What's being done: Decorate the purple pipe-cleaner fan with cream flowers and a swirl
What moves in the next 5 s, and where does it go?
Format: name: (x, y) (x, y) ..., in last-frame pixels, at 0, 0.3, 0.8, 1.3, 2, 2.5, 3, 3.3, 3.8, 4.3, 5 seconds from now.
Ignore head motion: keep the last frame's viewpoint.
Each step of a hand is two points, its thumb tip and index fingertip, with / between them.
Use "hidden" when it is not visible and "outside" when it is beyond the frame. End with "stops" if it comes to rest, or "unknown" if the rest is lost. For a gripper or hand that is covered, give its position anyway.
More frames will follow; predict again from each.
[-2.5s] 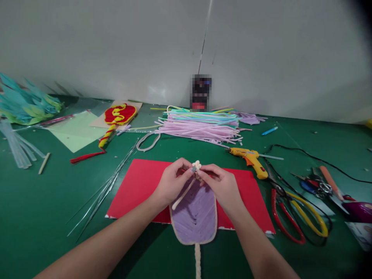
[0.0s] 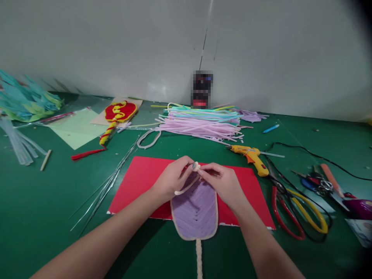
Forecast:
cream pipe cleaner with flower-shaped end: (192, 183) (192, 183) (192, 184) (193, 185) (199, 188) stops

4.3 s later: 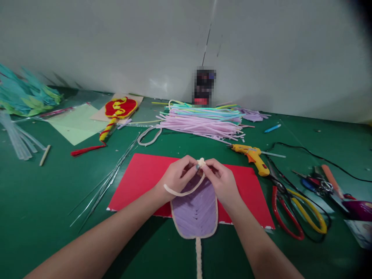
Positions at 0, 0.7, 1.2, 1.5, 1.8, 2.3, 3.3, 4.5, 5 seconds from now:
cream pipe cleaner with flower-shaped end: (198, 186) (197, 186) (196, 190) (196, 190) (195, 189) (197, 190) (197, 194) stops
left hand: (197, 167)/(198, 169) (197, 167)/(198, 169) (197, 166)/(196, 172) (196, 165)/(195, 171) (195, 163)/(193, 168) (195, 163)/(195, 171) (196, 166)/(192, 175) stops
right hand: (203, 166)/(200, 169) (203, 166)/(200, 169) (200, 169)/(198, 174) (203, 164)/(199, 172) (200, 168)/(197, 171) (200, 167)/(199, 172) (200, 168)/(198, 176) stops

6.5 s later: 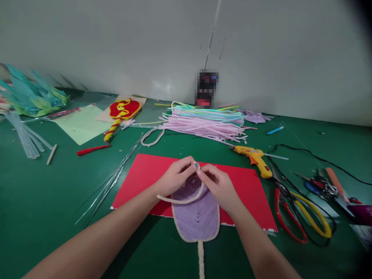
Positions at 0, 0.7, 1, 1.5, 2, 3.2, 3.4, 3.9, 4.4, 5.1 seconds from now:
left hand: (199, 165)/(194, 174) (197, 165)/(193, 173) (197, 165)/(192, 174) (198, 165)/(193, 174) (198, 166)/(194, 176) (202, 171)/(200, 177) (202, 171)/(200, 178) (202, 172)/(200, 178) (199, 167)/(197, 174) (200, 165)/(194, 173)
right hand: (198, 172)/(197, 178) (198, 172)/(198, 173) (198, 173)/(197, 173) (200, 171)/(200, 172) (203, 168)/(202, 170) (204, 169)/(205, 172) (204, 169)/(204, 172) (204, 169)/(204, 173) (202, 169)/(202, 171) (201, 170)/(201, 171)

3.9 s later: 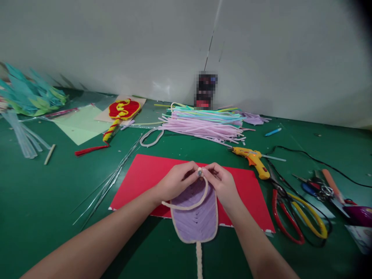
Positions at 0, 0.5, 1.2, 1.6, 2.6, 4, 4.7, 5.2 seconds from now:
cream pipe cleaner with flower-shaped end: (203, 198) (201, 195) (199, 193) (199, 192) (193, 190) stops
left hand: (201, 173)/(198, 179) (198, 168)/(196, 175) (199, 166)/(193, 174) stops

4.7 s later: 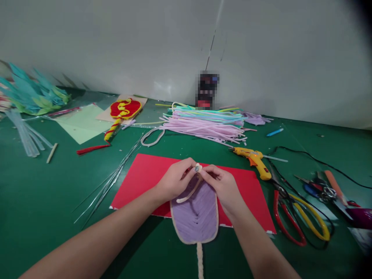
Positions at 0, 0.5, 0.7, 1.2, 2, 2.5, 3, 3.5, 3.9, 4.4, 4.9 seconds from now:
cream pipe cleaner with flower-shaped end: (194, 189) (196, 189) (197, 189) (218, 189) (205, 163) (205, 163) (205, 163) (204, 163) (205, 164) (220, 182) (217, 191)
right hand: (201, 172)/(199, 174) (206, 168)/(203, 172) (204, 169)/(203, 168) (211, 166)/(208, 165) (206, 167)/(201, 170) (204, 169)/(201, 172) (203, 168)/(200, 173) (202, 168)/(199, 172) (204, 170)/(202, 175) (226, 160)/(224, 160) (206, 170)/(205, 173)

